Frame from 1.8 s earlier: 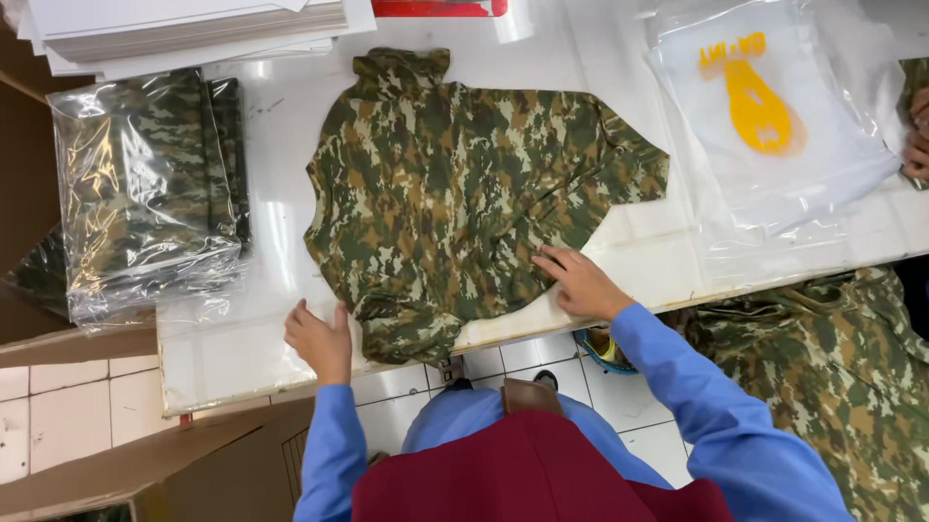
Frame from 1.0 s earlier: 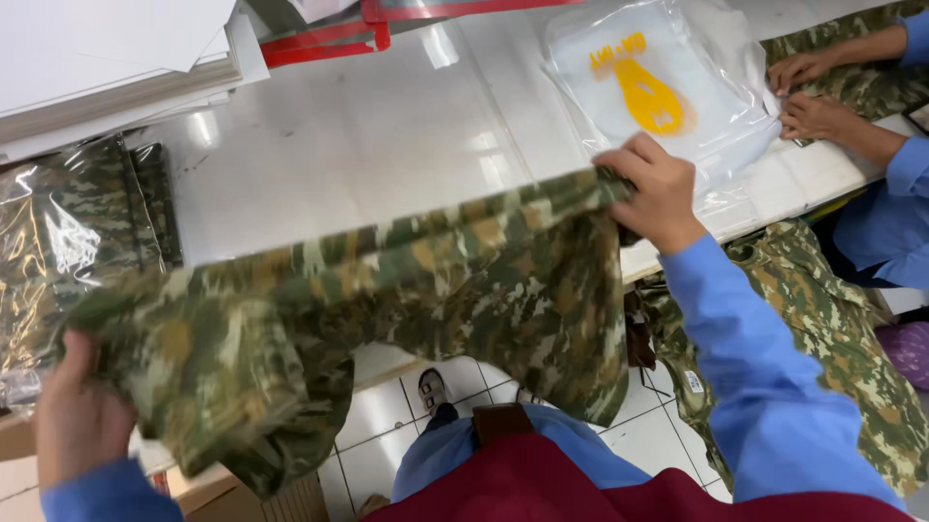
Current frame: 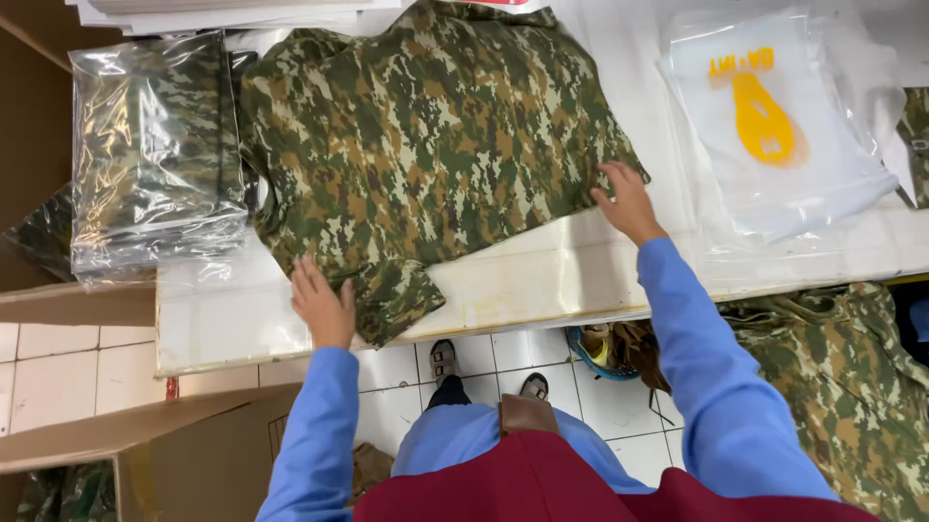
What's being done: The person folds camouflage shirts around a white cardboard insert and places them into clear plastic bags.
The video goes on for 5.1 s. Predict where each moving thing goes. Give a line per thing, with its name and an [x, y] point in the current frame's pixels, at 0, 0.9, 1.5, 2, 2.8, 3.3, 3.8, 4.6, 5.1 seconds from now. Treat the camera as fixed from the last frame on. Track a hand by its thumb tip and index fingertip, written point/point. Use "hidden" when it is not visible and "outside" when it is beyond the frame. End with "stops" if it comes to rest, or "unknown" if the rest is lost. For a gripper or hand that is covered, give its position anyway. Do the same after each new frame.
camouflage shirt: [436, 152] [477, 156] outside outside outside outside outside outside [563, 96]
white cardboard insert: outside outside outside [280, 72] [451, 222] [402, 197] [397, 196] [393, 170] [393, 170]
left hand: [352, 286]/[305, 257] [390, 300]/[335, 268] [351, 278]/[318, 262] [315, 227]/[316, 208] [304, 259]/[276, 260] [308, 253]/[297, 261] [304, 252]/[297, 260] [394, 335]/[390, 352] [399, 171]/[379, 146]
right hand: [592, 194]/[597, 167] [611, 266]/[628, 249] outside [321, 205]/[316, 198] [532, 194]/[536, 181] [475, 166]/[481, 148] [476, 177]/[499, 133] [426, 198]/[429, 167] [433, 186]/[437, 196]

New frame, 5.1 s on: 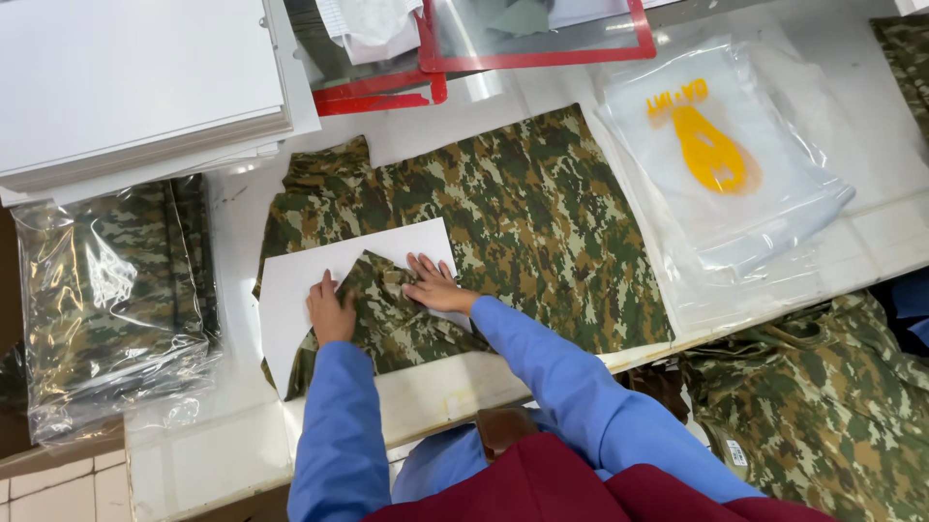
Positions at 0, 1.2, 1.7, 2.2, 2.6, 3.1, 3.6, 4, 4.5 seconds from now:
camouflage shirt: [479, 246] [415, 212] [388, 189] [386, 261] [385, 313] [390, 340] [371, 327] [315, 318] [317, 297]
left hand: [353, 286]/[329, 266] [320, 314]/[312, 322] [307, 204]/[270, 187] [317, 368]/[323, 364] [323, 367]/[319, 371] [319, 367]/[316, 368] [318, 366]/[316, 365] [323, 390]/[299, 385] [316, 353]/[309, 355]
right hand: [390, 296]/[400, 295] [609, 227]/[609, 206] [535, 154]/[511, 112] [617, 246]/[588, 234] [605, 254]/[597, 249] [609, 259]/[586, 242] [609, 258]/[589, 247] [448, 278]/[443, 254] [297, 357]/[312, 354]

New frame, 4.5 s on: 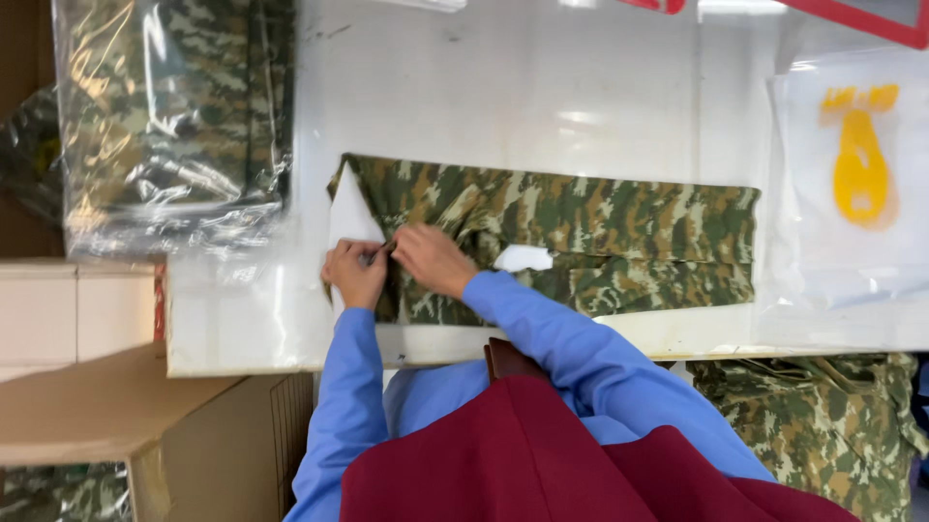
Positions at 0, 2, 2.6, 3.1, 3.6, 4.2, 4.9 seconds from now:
camouflage shirt: [552, 239] [532, 227] [538, 231] [542, 232] [566, 241] [525, 230] [515, 205]
white cardboard insert: [351, 215] [351, 215] [351, 215] [351, 215] [351, 215] [351, 215] [386, 216]
left hand: [387, 252]/[380, 253] [379, 254]/[369, 261] [378, 263]/[369, 266] [375, 264]/[366, 266] [381, 259]/[369, 261] [456, 276]/[445, 266] [432, 237]/[431, 232]

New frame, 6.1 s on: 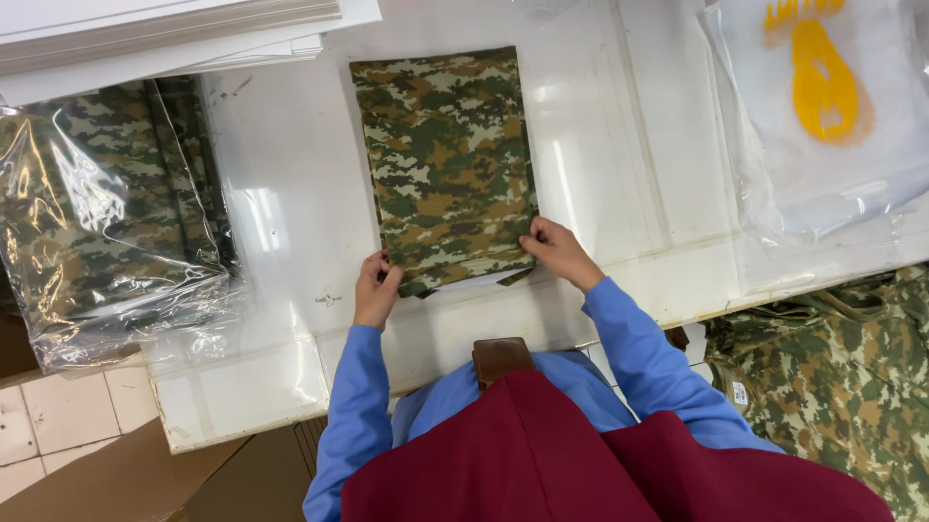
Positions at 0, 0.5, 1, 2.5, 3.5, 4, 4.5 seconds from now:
camouflage shirt: [444, 167] [445, 175] [444, 207] [448, 223] stops
white cardboard insert: [472, 283] [488, 284] [501, 308] hidden [508, 313] hidden hidden
clear plastic bag with yellow logo: [824, 109] [824, 109] [815, 96] [510, 190] [381, 138] [399, 91] [397, 146]
left hand: [400, 273]/[394, 281] [398, 289]/[372, 276] [419, 324]/[391, 310] [467, 299]/[452, 301] [332, 221]/[278, 189] [322, 128]/[284, 94] [378, 245]/[360, 203]
right hand: [521, 241]/[532, 244] [629, 200]/[635, 183] [786, 161]/[785, 167] [482, 248]/[481, 252] [482, 149]/[494, 103] [450, 60]/[461, 46] [485, 125]/[491, 94]

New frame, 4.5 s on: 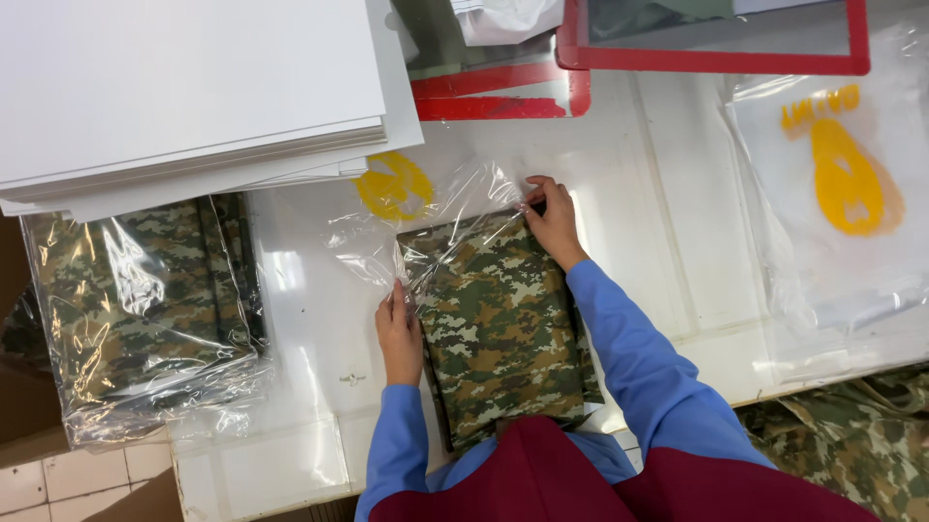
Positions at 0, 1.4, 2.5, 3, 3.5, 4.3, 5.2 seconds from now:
camouflage shirt: [496, 326] [496, 326] [496, 326] [488, 339] [491, 279] [420, 284] [475, 238]
white cardboard insert: hidden hidden hidden hidden [534, 369] [528, 321] [469, 346]
clear plastic bag with yellow logo: [428, 218] [472, 196] [476, 280] [483, 318] [488, 259] [415, 277] [475, 258]
left hand: [410, 323]/[395, 285] [497, 268]/[516, 243] [405, 336]/[398, 331] [457, 450]/[454, 438] [430, 378]/[422, 359] [511, 340]/[516, 319] [430, 371]/[383, 352]
right hand: [519, 212]/[526, 185] [559, 232]/[566, 218] [564, 311]/[584, 281] [579, 410]/[575, 403] [526, 367]/[522, 371] [479, 364]/[474, 365] [531, 405]/[529, 398]

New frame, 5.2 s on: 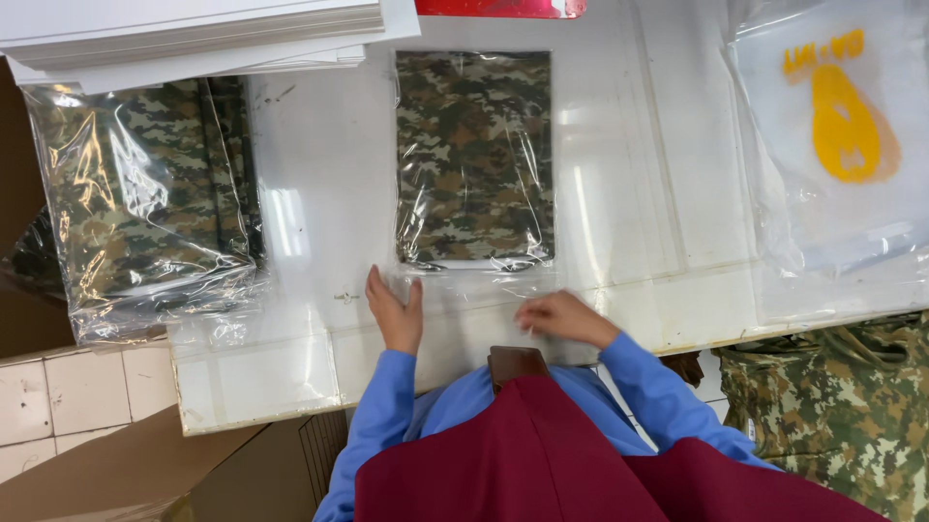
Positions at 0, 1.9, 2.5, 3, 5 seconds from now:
camouflage shirt: [835, 413] [835, 413] [883, 453] [886, 430] [595, 110]
left hand: [425, 286]/[380, 265] [469, 332]/[444, 285] [530, 358]/[519, 316] unknown
right hand: [521, 323]/[520, 320] [536, 373]/[531, 357] [911, 377]/[916, 396] outside outside

